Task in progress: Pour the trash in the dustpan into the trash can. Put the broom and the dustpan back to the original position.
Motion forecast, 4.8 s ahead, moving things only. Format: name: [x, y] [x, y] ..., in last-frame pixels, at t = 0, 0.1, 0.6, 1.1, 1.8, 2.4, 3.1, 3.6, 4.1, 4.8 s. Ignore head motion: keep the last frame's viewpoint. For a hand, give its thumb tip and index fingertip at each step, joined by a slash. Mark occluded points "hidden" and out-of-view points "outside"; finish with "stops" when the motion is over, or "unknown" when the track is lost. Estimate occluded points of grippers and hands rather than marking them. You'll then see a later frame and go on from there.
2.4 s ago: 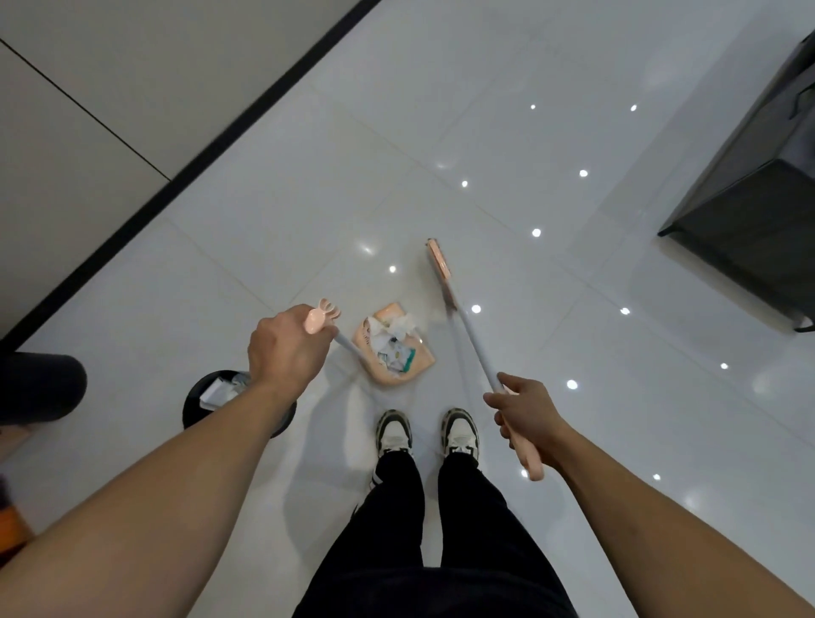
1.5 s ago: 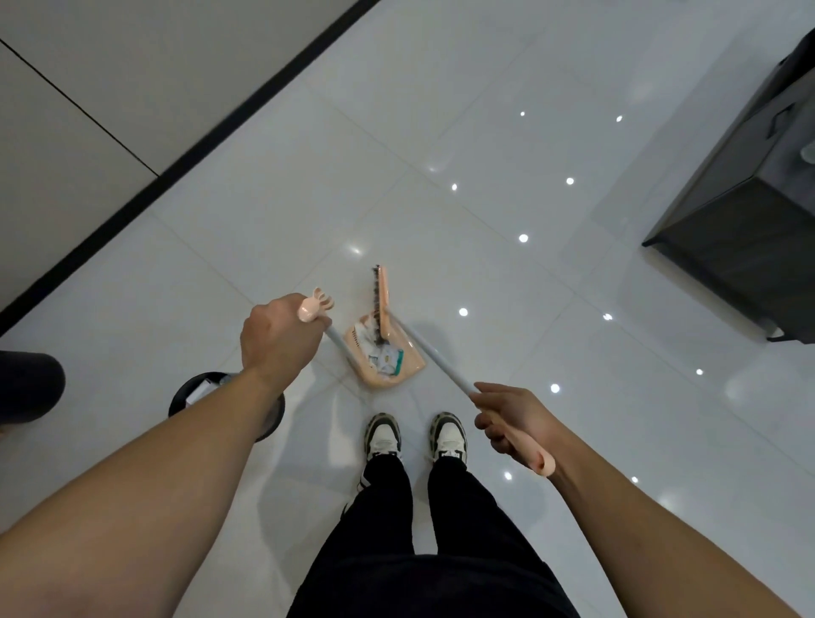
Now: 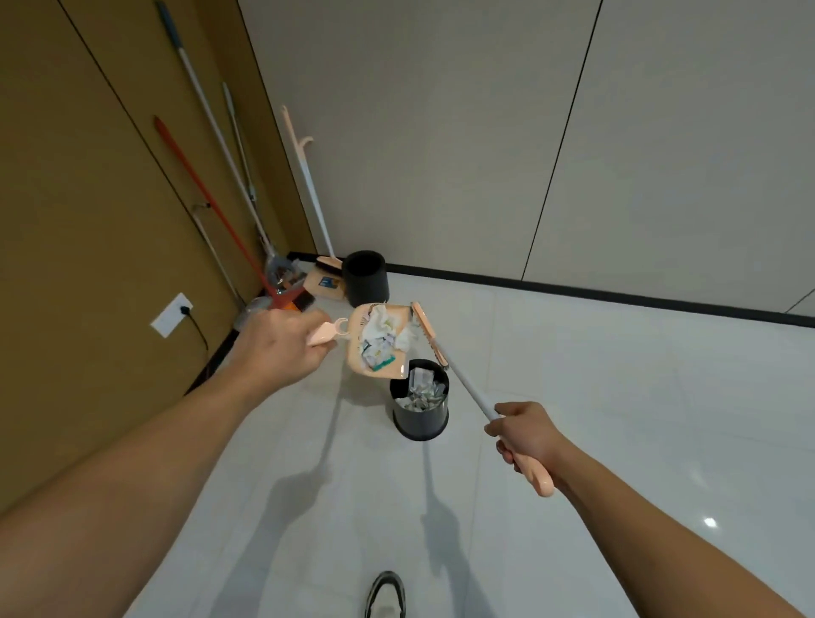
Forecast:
peach long-handled dustpan: [374, 340] [372, 343] [392, 343] [404, 342] [415, 329] [437, 326] [541, 407] [522, 492] [509, 495] [498, 498]
peach broom with grey shaft: [461, 376] [459, 381] [475, 392] [484, 398] [496, 396] [521, 400] [638, 503] [621, 565] [609, 549] [599, 556]
crumpled paper trash: [381, 339] [377, 342] [400, 354] [426, 380] [427, 389] stops
left hand: [330, 342]/[325, 329] [332, 347]/[328, 336] [358, 356]/[357, 344] [375, 364]/[374, 350] [384, 352]/[382, 339] [409, 325]/[401, 319] [513, 383]/[505, 373] [486, 450]/[473, 442] [474, 450]/[464, 447] [462, 433]/[452, 428]
right hand: [493, 431]/[493, 414] [490, 435]/[489, 421] [505, 447]/[502, 439] [513, 452]/[517, 434] [522, 447]/[527, 429] [544, 457]/[550, 438] [660, 576]/[659, 582] outside outside outside

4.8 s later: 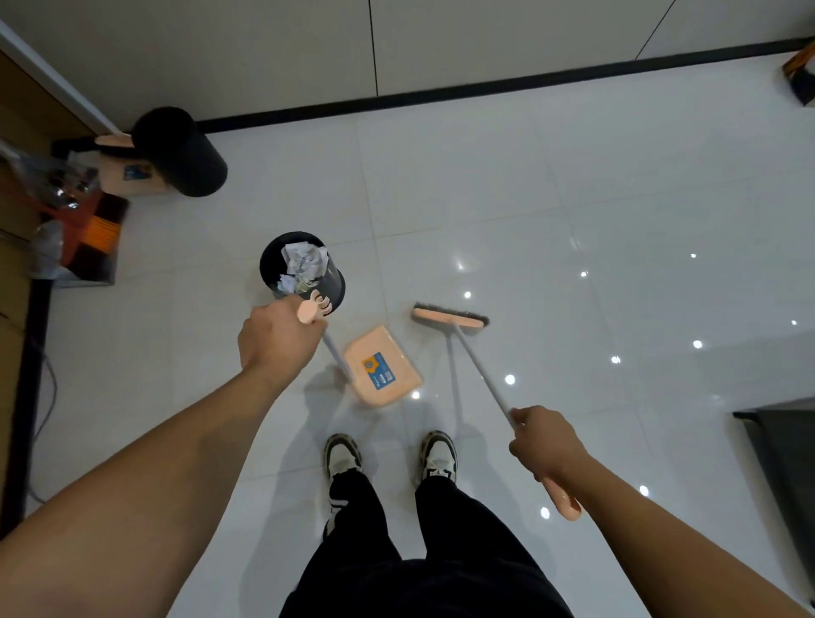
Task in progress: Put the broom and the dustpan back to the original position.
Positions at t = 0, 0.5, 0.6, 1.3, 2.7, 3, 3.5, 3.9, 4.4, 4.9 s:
peach long-handled dustpan: [377, 367] [365, 371] [366, 371] [355, 367] [333, 362] [321, 363] [318, 367] [312, 372] [273, 387] [231, 392]
peach broom with grey shaft: [484, 375] [463, 398] [472, 387] [464, 374] [411, 350] [403, 355] [411, 350] [390, 377] [410, 368] [399, 367]
left hand: [316, 319]/[305, 316] [328, 316]/[319, 316] [328, 318]/[319, 318] [307, 307]/[301, 307] [282, 317]/[272, 317] [273, 329]/[263, 331] [271, 333]/[265, 332] [251, 341]/[241, 344] [200, 354]/[188, 362] [159, 379]/[145, 385]
right hand: [528, 444]/[514, 430] [524, 461]/[507, 432] [526, 455]/[505, 441] [517, 440]/[502, 410] [451, 395]/[452, 404] [432, 396]/[430, 405] [447, 390]/[447, 403] [431, 411]/[431, 424] [432, 422]/[436, 406] [405, 418]/[414, 418]

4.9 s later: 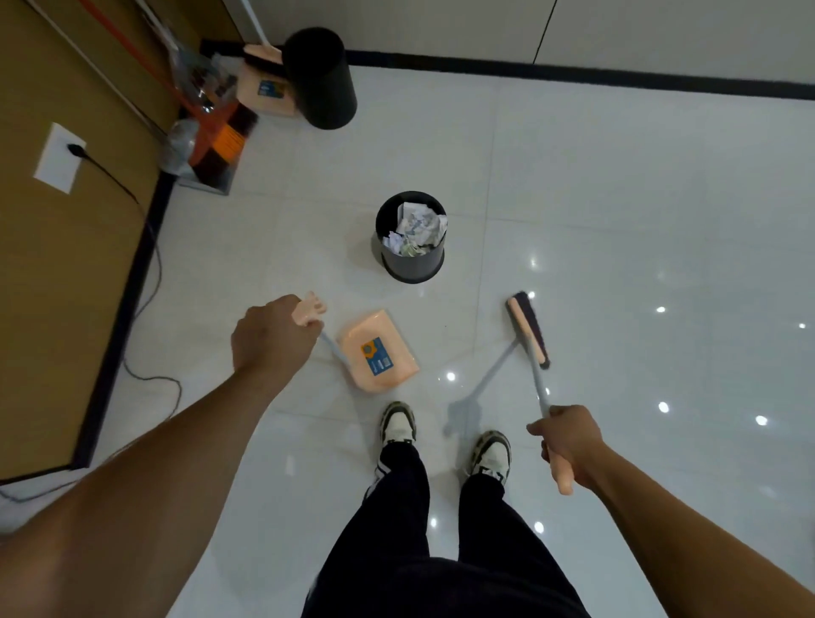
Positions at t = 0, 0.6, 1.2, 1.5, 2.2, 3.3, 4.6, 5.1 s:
peach long-handled dustpan: [374, 352] [372, 352] [330, 275] [312, 198] [374, 153] [623, 252] [660, 29] [642, 19]
peach broom with grey shaft: [539, 377] [457, 377] [551, 305] [559, 275] [572, 266] outside outside outside
left hand: [315, 319]/[299, 321] [305, 313]/[285, 316] [217, 198]/[182, 198] [194, 124]/[173, 126] [328, 85]/[300, 50] outside outside unknown
right hand: [536, 432]/[543, 435] [501, 434]/[501, 412] [574, 359]/[574, 360] [597, 338]/[591, 339] [612, 317]/[607, 323] outside outside outside

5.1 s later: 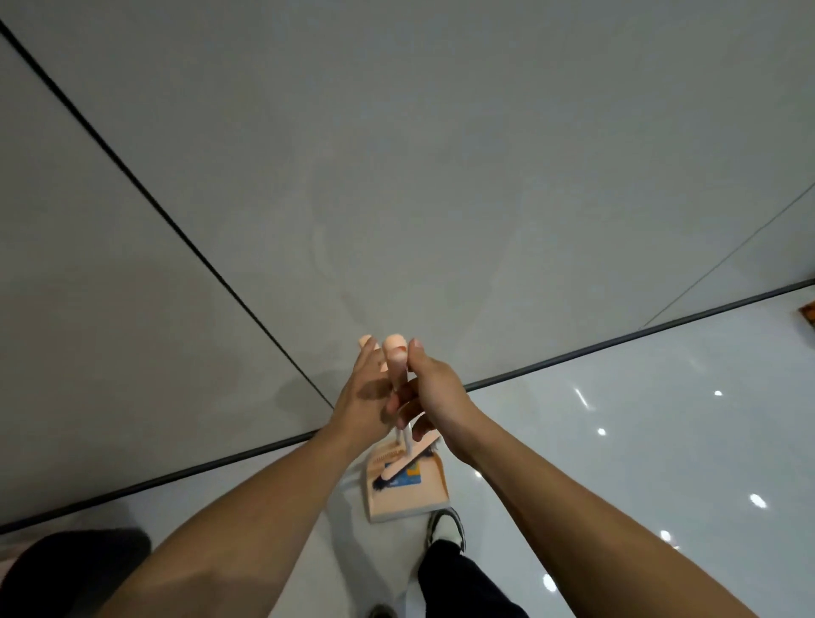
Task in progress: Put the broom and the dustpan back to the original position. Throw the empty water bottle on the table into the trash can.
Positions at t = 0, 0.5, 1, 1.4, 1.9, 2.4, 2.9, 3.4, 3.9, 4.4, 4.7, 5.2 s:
peach long-handled dustpan: [385, 534] [385, 430] [398, 447] stops
peach broom with grey shaft: [405, 427] [383, 408] [391, 382] stops
right hand: [415, 340]/[388, 383] [392, 339]/[361, 365] [383, 392]/[406, 380] [502, 467]/[543, 451] outside unknown

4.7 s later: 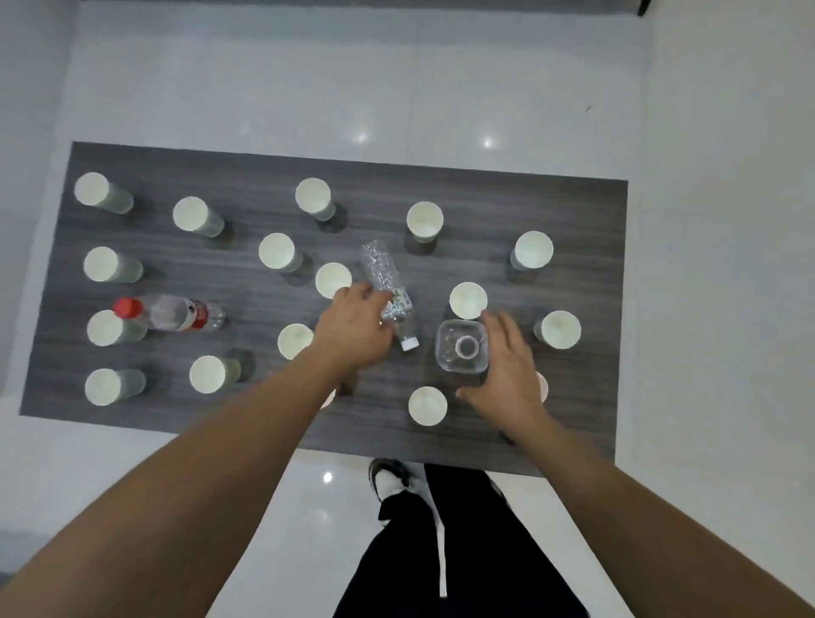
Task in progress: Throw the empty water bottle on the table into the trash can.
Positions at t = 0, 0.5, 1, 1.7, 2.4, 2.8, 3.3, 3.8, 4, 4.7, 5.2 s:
slim clear bottle with white cap and green label: [390, 291] [392, 292] [384, 281] [649, 456] hidden outside outside outside outside outside outside
large clear bottle with blue label: [462, 347] [455, 350] [462, 353] [759, 571] outside outside outside outside outside outside outside
left hand: [386, 321]/[388, 292] [390, 301]/[422, 277] [392, 305]/[415, 280] outside/[738, 408] unknown
right hand: [455, 395]/[486, 314] [461, 377]/[481, 318] [462, 371]/[491, 327] outside unknown

